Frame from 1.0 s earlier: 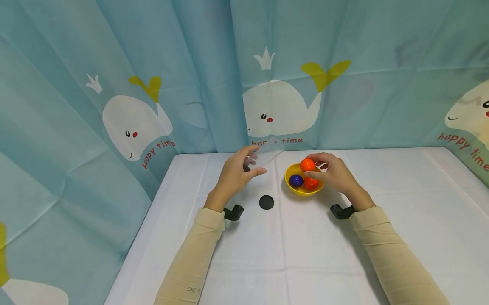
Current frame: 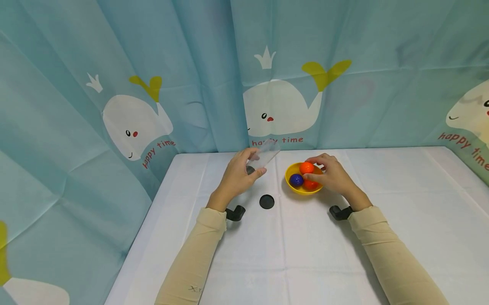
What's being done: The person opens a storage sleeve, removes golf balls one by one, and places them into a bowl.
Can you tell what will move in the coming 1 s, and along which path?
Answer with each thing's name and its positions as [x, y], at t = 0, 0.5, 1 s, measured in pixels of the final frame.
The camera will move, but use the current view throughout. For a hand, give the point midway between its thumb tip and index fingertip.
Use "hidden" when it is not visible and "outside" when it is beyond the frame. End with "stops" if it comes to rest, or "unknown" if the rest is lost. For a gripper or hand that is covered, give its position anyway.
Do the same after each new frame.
right hand: [306, 170] [308, 167] [313, 162]

